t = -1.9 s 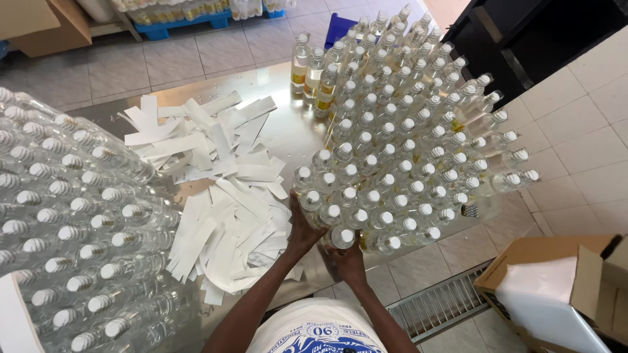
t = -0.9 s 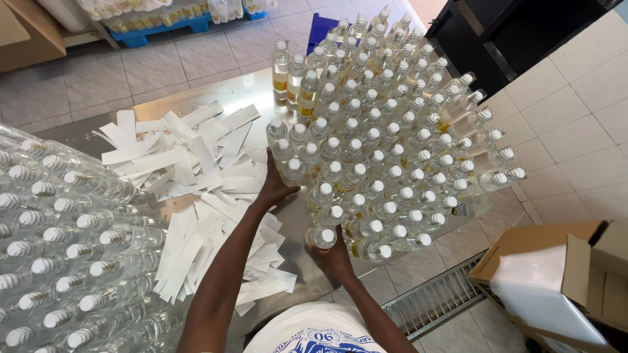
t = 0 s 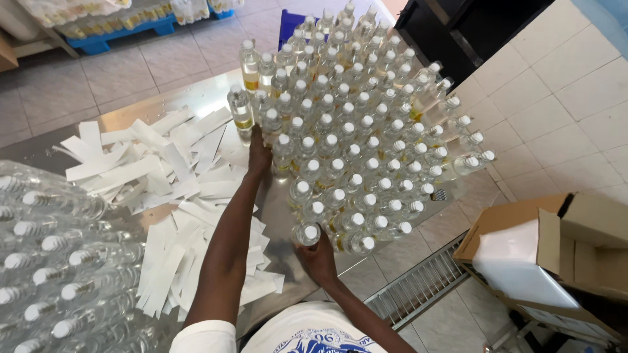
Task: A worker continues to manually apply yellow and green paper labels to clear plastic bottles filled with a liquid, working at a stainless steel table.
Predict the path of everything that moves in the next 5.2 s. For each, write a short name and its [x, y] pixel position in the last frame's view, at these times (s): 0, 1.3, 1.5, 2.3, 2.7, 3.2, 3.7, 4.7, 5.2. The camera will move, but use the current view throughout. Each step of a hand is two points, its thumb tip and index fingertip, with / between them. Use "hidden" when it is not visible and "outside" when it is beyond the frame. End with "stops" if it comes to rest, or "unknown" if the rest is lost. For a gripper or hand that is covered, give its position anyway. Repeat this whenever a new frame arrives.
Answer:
clear bottle with yellow label: [307, 234] [318, 241] [326, 237] [321, 240] stops
clear white-capped bottle: hidden hidden hidden hidden outside [133, 348] [207, 258] [190, 268] [190, 268]
yellow and green label: hidden hidden hidden outside outside outside outside outside [170, 253]
left hand: [268, 145]/[255, 122] [312, 250]/[301, 222] [328, 247]/[302, 215] [192, 321]/[183, 305] outside outside outside outside [99, 331]/[76, 320]
right hand: [294, 248]/[307, 226] [342, 263]/[342, 271] [341, 259]/[356, 252] [255, 295]/[255, 294] outside outside/[136, 328] [193, 262]/[218, 240] [190, 259]/[196, 241] [213, 258]/[225, 237]

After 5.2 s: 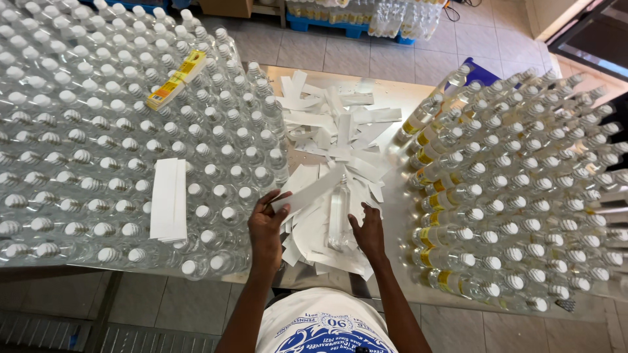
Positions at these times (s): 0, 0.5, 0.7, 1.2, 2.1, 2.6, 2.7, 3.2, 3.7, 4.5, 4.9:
yellow and green label: [308, 193] [321, 210] [326, 219] [335, 229] [345, 237] [352, 217] [352, 219] [355, 237] [341, 245] [293, 230] [250, 232]
white label backing strip: hidden hidden hidden hidden hidden hidden hidden hidden hidden [343, 218] [321, 201]
left hand: [289, 208]/[278, 192] [320, 218]/[307, 194] [335, 223]/[321, 192] [342, 213]/[331, 201] [339, 218]/[347, 216] [314, 227]/[321, 228] [317, 237]/[321, 233] [350, 222]/[349, 219] [349, 228]/[352, 225] [262, 239]/[263, 233] [233, 237]/[234, 230]
right hand: [350, 215]/[363, 206] [356, 210]/[357, 200] [338, 212]/[339, 210] [358, 211]/[349, 210] [352, 225]/[346, 226] [392, 212]/[388, 208] [387, 211]/[385, 207] [362, 219]/[358, 212] [355, 219]/[351, 221] [360, 199]/[356, 205] [331, 192]/[327, 195]

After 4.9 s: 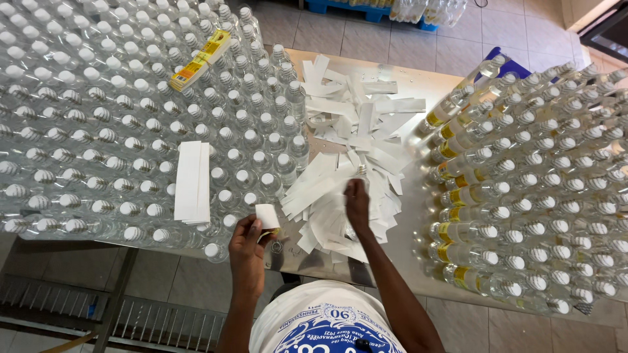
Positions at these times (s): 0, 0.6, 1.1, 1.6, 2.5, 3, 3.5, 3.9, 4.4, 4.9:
clear white-capped bottle: [357, 202] [357, 202] [357, 202] [357, 202] [357, 202] [357, 202] [362, 197] [385, 181] [346, 219] [352, 225]
yellow and green label: [267, 219] [348, 194] [367, 208] [358, 213] [357, 217] [356, 217] [352, 209] [382, 208] [388, 229] [378, 226]
left hand: [257, 224]/[257, 217] [353, 208]/[343, 188] [367, 216]/[362, 213] [354, 216]/[345, 217] [353, 219]/[344, 222] [356, 219]/[348, 221] [351, 209]/[347, 208] [365, 205]/[346, 184] [390, 248]/[379, 207] [398, 244]/[388, 203]
right hand: [351, 183]/[347, 186] [344, 208]/[345, 208] [365, 213]/[365, 216] [374, 216]/[375, 218] [372, 219]/[373, 220] [368, 219]/[371, 220] [366, 213]/[364, 209] [381, 217]/[395, 196] [385, 243]/[424, 202] [370, 238]/[393, 212]

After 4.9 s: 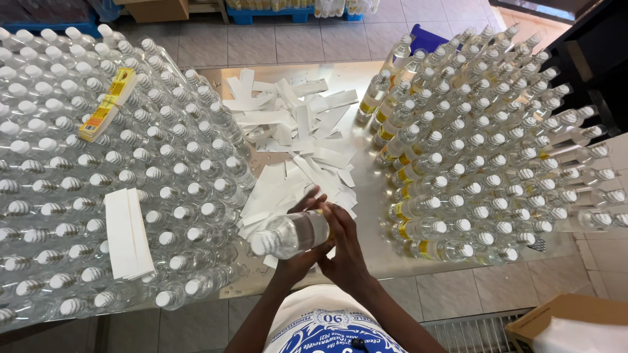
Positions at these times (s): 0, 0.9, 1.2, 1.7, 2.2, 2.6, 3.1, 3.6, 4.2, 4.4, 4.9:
clear white-capped bottle: [292, 233] [382, 187] [393, 164] stops
yellow and green label: [320, 227] [375, 193] [380, 184] [387, 171] stops
clear white-capped bottle: [238, 172] [238, 172] [238, 172] [238, 172] [255, 165] [315, 202] stops
yellow and green label: hidden [124, 233] [124, 233] [124, 233] [119, 230] [136, 220] [286, 202] [333, 193] [318, 222] [315, 227] [314, 231]
left hand: [334, 242]/[314, 204] [332, 231]/[313, 195] [238, 248]/[217, 224] [127, 245]/[97, 243] [115, 243]/[92, 243] [142, 239]/[133, 238] [280, 223]/[272, 207] [310, 223]/[304, 212] [308, 223]/[302, 210] [304, 223]/[299, 213] [304, 221]/[295, 214]
right hand: [316, 241]/[325, 210] [364, 187]/[393, 179] [379, 167]/[411, 162] [289, 198]/[294, 178] [241, 184]/[255, 160] [304, 200]/[325, 190] [318, 191]/[311, 193] [338, 198]/[341, 192] [309, 228]/[313, 208] [308, 229]/[310, 213] [312, 226]/[309, 216]

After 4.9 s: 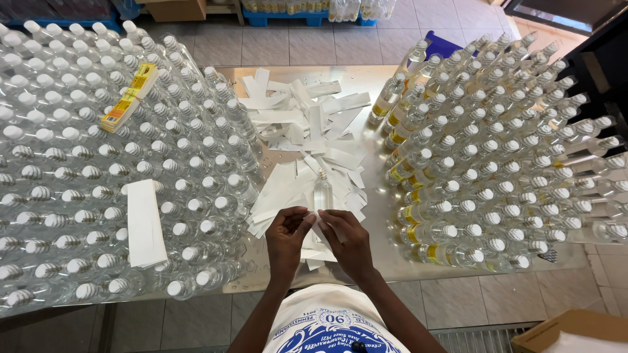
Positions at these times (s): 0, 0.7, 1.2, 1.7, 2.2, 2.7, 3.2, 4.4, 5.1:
yellow and green label: [323, 227] [335, 207] [323, 215] [327, 216] [329, 212] [325, 231] [327, 214] [386, 200] [312, 193]
left hand: [314, 218]/[305, 210] [315, 227]/[304, 212] [314, 218]/[313, 211] [326, 220]/[328, 217] [303, 211]/[306, 209] [317, 215]/[319, 201] [335, 235]/[319, 198] [250, 223]/[259, 218] [317, 224]/[304, 208]
right hand: [322, 223]/[319, 213] [367, 202]/[378, 197] [321, 224]/[322, 205] [330, 218]/[327, 214] [355, 218]/[358, 219] [331, 220]/[331, 219] [328, 221]/[325, 216] [404, 203]/[401, 201] [314, 233]/[313, 223]

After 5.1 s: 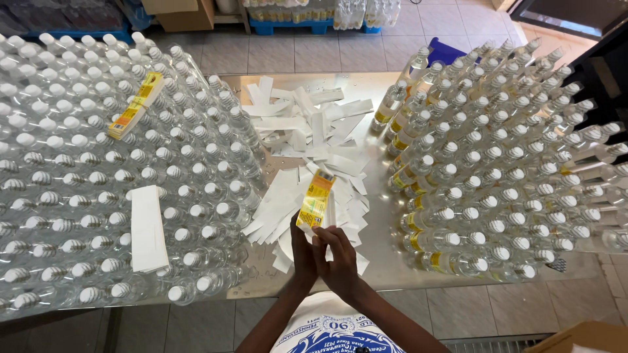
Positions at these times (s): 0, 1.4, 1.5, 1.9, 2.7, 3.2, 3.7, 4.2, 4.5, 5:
clear white-capped bottle: [327, 210] [327, 210] [327, 210] [327, 210] [327, 210] [327, 210] [328, 210] [333, 190] [323, 193] [305, 215]
yellow and green label: [316, 200] [324, 218] [326, 219] [327, 224] [326, 227] [326, 228] [326, 225] [344, 214] [344, 221] [332, 218]
left hand: [321, 231]/[308, 214] [326, 222]/[324, 221] [326, 221]/[323, 223] [321, 229]/[316, 235] [321, 234]/[309, 229] [320, 233]/[309, 229] [322, 228]/[304, 224] [321, 222]/[297, 209] [343, 233]/[327, 208] [333, 232]/[320, 208]
right hand: [317, 239]/[316, 230] [334, 216]/[339, 216] [333, 218]/[338, 219] [332, 224]/[337, 230] [331, 227]/[338, 232] [331, 230]/[338, 234] [328, 225]/[342, 225] [338, 223]/[354, 203] [335, 236]/[362, 197] [322, 254]/[339, 231]

